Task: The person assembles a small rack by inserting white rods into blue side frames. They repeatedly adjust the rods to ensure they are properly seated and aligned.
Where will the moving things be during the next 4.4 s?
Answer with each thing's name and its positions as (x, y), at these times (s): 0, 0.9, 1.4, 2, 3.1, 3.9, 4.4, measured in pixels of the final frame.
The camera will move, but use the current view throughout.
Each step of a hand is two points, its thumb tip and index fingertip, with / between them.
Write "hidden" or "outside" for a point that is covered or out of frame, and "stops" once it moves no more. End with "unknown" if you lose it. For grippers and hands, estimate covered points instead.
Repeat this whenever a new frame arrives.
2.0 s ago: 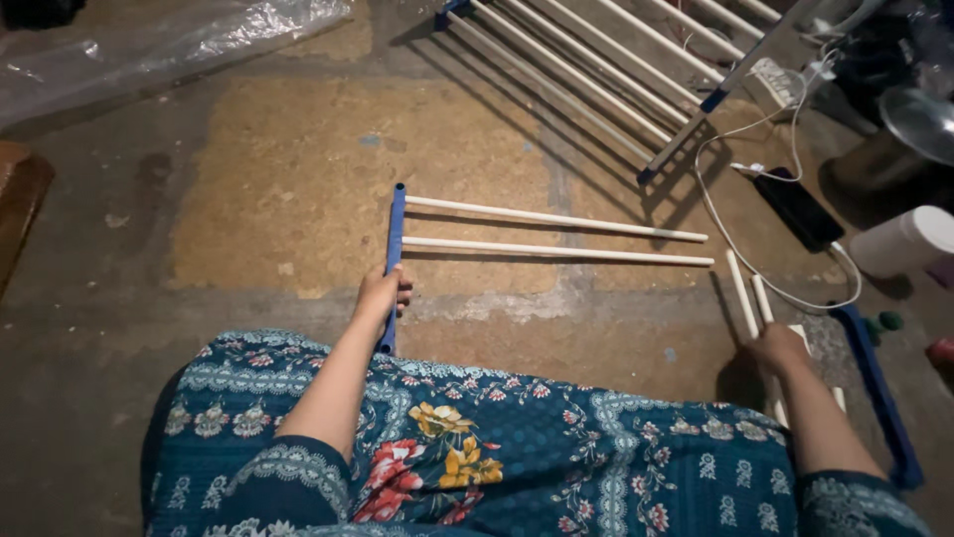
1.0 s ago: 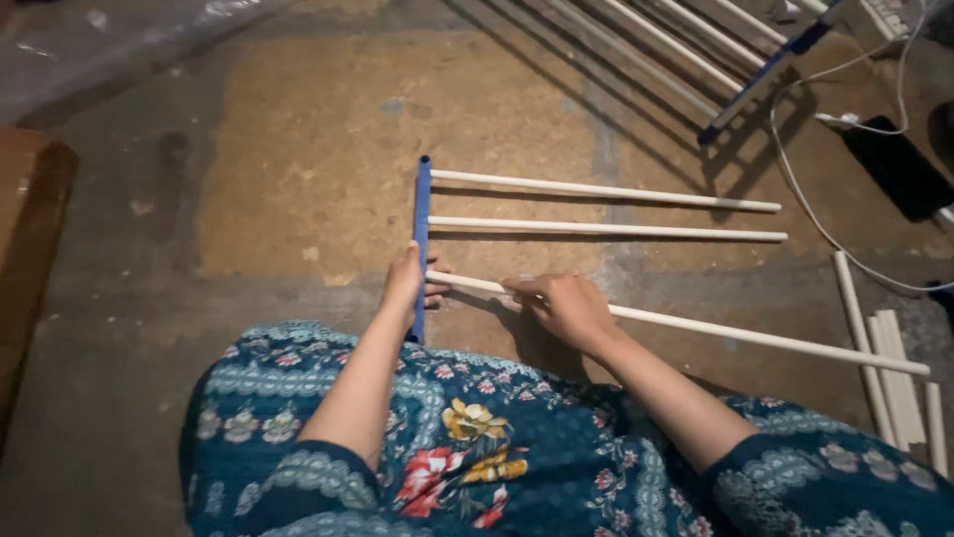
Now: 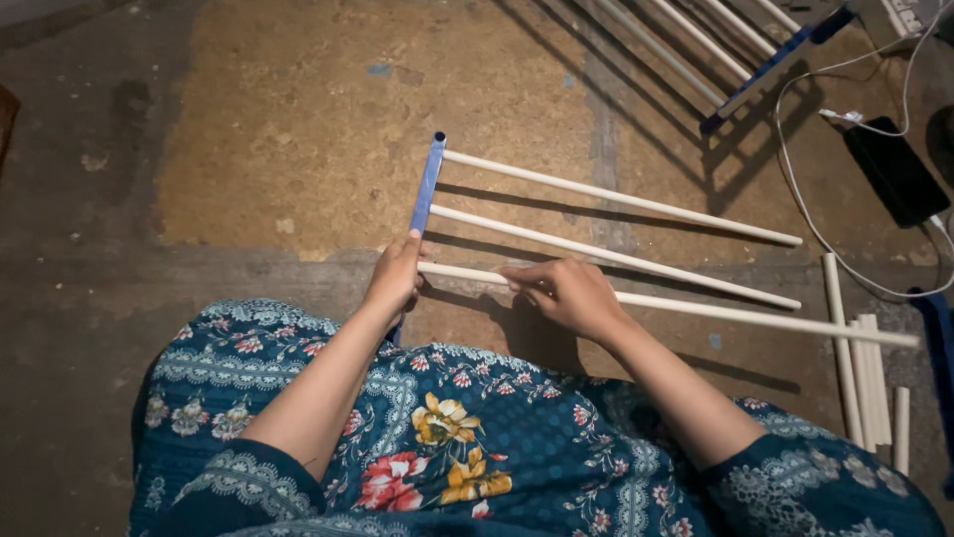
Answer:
blue side frame with white rods attached: (417, 231) (431, 231) (439, 229) (428, 223) (439, 307) stops
long white rod: (666, 304) (664, 321) (671, 330) (631, 315) (642, 378) stops
left hand: (414, 233)/(426, 253) (421, 234)/(436, 253) (426, 234)/(439, 256) (416, 225)/(431, 246) (377, 240)/(364, 219) outside unknown
right hand: (525, 294)/(502, 274) (529, 301)/(514, 282) (515, 290)/(512, 286) (504, 291)/(508, 285) outside (591, 327)/(580, 309) (613, 341)/(610, 328)

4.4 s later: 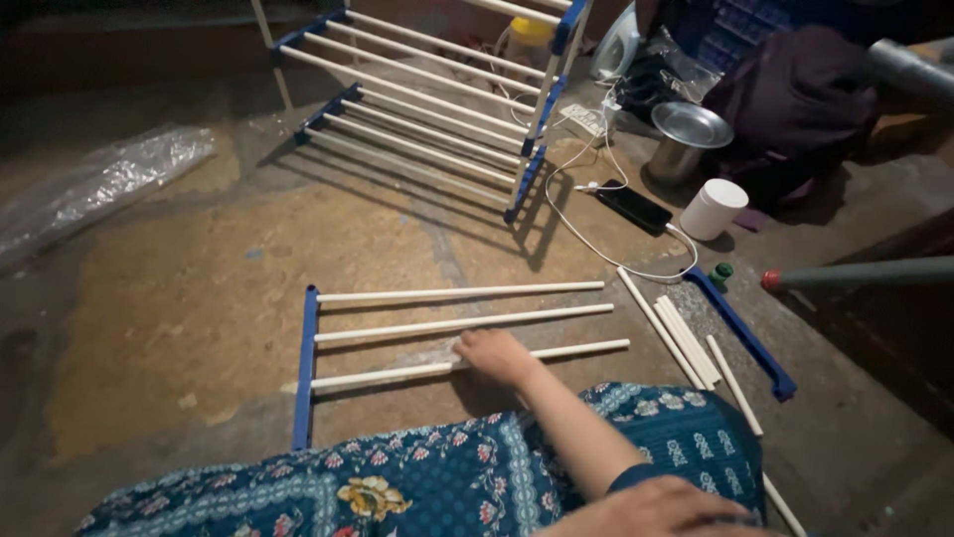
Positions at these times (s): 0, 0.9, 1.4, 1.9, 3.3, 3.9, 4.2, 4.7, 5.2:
blue side frame with white rods attached: (306, 367) (306, 367) (293, 330) (281, 308) (286, 289) (274, 319) (267, 328) (264, 326) (252, 324)
long white rod: (473, 365) (473, 365) (439, 330) (422, 289) (438, 292) (419, 306) (418, 313) (425, 299) (411, 316)
long white rod: (696, 380) (696, 380) (696, 380) (696, 380) (696, 380) (696, 380) (696, 380) (631, 306) (597, 318)
right hand: (472, 360)/(466, 352) (556, 317)/(560, 296) (524, 351)/(521, 338) (488, 320)/(482, 307) (500, 325)/(492, 300) (535, 302)/(539, 274) (603, 288)/(620, 269) (620, 312)/(644, 308) (620, 316)/(627, 310)

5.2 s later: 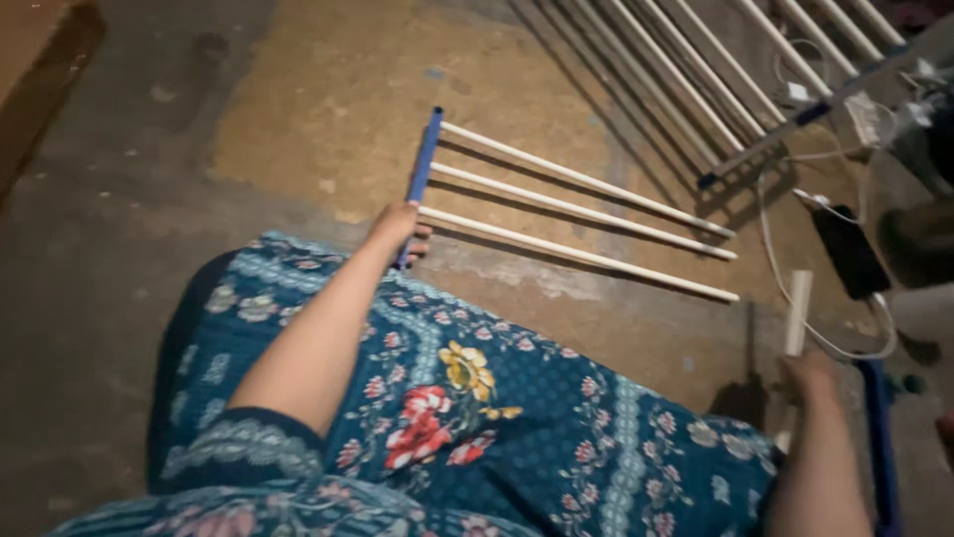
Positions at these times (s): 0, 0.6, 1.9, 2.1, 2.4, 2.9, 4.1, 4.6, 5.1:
blue side frame with white rods attached: (419, 185) (416, 183) (455, 180) (457, 168) (467, 158) (467, 152) (407, 188) (396, 186) (384, 183)
long white rod: (578, 255) (591, 240) (626, 312) (642, 296) (672, 309) (632, 278) (530, 246) (470, 238) (470, 238)
long white rod: (792, 365) (645, 313) (662, 342) (661, 354) (656, 368) (619, 337) (521, 292) (473, 286) (473, 286)
blue side frame: (879, 440) (879, 440) (879, 440) (879, 440) (879, 440) (879, 440) (879, 440) (879, 440) (934, 445)
left hand: (416, 202)/(422, 214) (414, 197)/(423, 215) (437, 184)/(445, 218) (436, 179)/(448, 211) (436, 177)/(452, 213) (437, 170)/(450, 201) (402, 212)/(385, 205) unknown
right hand: (784, 359)/(794, 356) (507, 300)/(492, 270) (520, 300)/(502, 279) (521, 303)/(506, 282) (523, 309)/(512, 290) (525, 300)/(523, 282) (629, 286)/(629, 267) (871, 368)/(911, 365) (919, 506)/(950, 509)

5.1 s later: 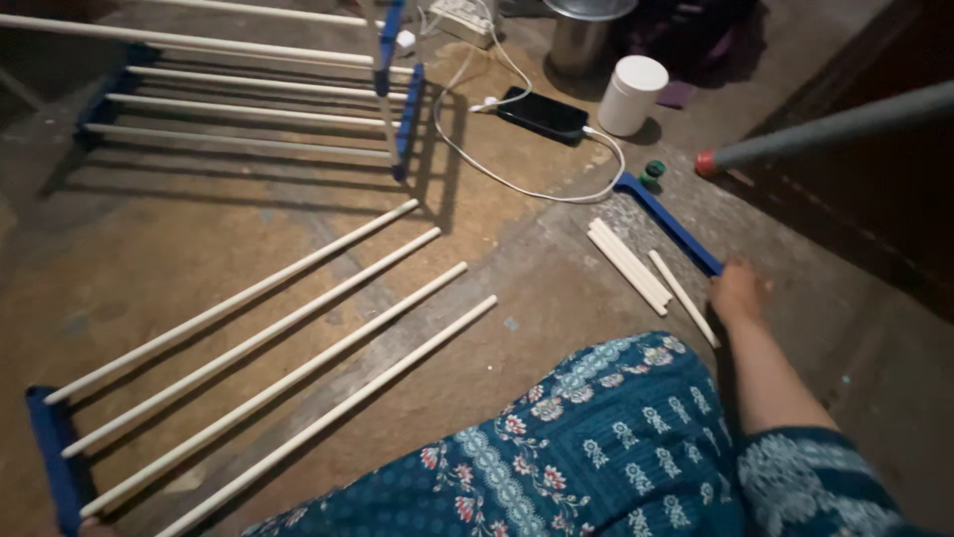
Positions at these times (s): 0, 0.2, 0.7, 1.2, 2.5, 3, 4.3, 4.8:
blue side frame with white rods attached: (64, 477) (65, 476) outside outside outside outside outside outside
long white rod: (286, 386) (286, 386) (286, 386) (286, 386) (286, 386) (286, 386) (267, 381) (272, 382)
long white rod: (331, 416) (331, 416) (331, 416) (331, 416) (331, 416) (289, 444) (304, 418) (310, 420)
blue side frame: (681, 234) (691, 224) (786, 28) (489, 362) (308, 428) (441, 259) (438, 256) (445, 253)
left hand: (99, 496)/(85, 502) (97, 496)/(81, 498) (39, 494)/(9, 496) (233, 421)/(262, 394) (171, 435)/(203, 419) (292, 438)/(270, 406) (291, 437)/(287, 429) (292, 437)/(290, 425)
right hand: (713, 279)/(729, 263) (731, 255)/(742, 243) (782, 115)/(795, 116) (345, 371)/(342, 340) (328, 426)/(325, 450) (443, 269)/(440, 283) (447, 265)/(443, 276) (452, 260)/(447, 273)

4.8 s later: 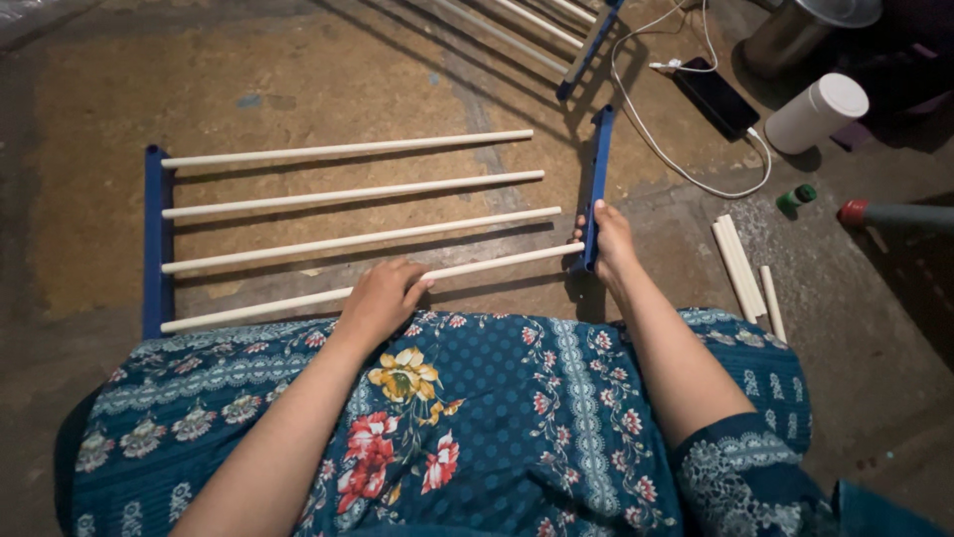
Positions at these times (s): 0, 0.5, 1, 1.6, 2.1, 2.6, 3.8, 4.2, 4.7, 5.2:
blue side frame with white rods attached: (155, 245) (160, 245) (163, 247) (163, 248) (163, 246) (164, 250) (169, 255) (161, 262) stops
blue side frame: (598, 189) (600, 187) (595, 180) (593, 178) (593, 186) (593, 188) (598, 189) (592, 191) (588, 193) (581, 180)
left hand: (430, 280)/(425, 271) (433, 283)/(427, 275) (435, 285)/(429, 278) (434, 285)/(429, 279) (434, 284)/(429, 278) (436, 287)/(432, 280) (438, 288)/(436, 280) (444, 294)/(445, 279) (445, 293)/(454, 276) (445, 294)/(455, 278)

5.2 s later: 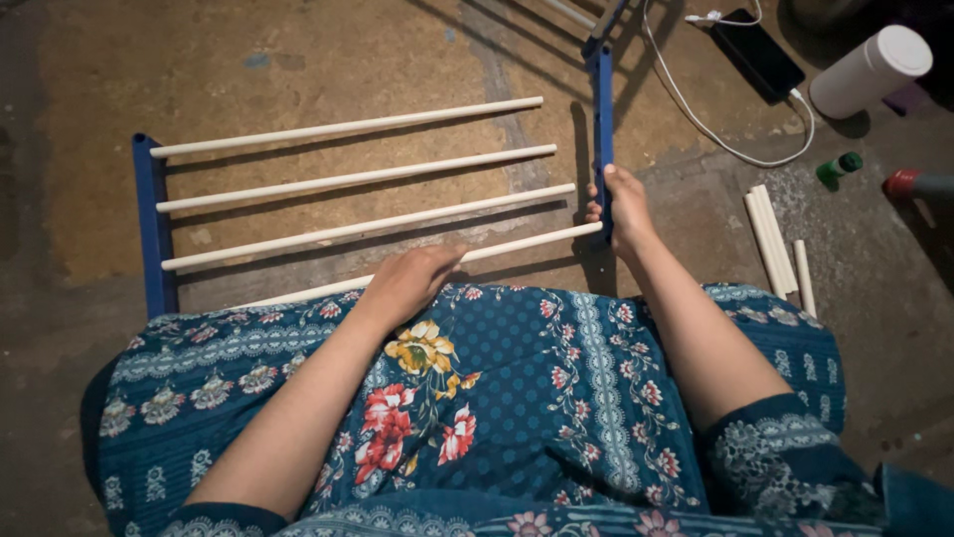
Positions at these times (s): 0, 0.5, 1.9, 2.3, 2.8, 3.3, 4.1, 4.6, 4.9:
blue side frame: (604, 146) (597, 148) (605, 159) (605, 163) (608, 154) (591, 146) (590, 142) (585, 150) (582, 155)
right hand: (609, 167)/(601, 174) (601, 170)/(598, 182) (609, 171)/(601, 181) (608, 175)/(602, 185) (614, 167)/(603, 179) (603, 168)/(585, 172) (581, 179)/(583, 181) (582, 183)/(582, 186) (579, 187)/(577, 188)

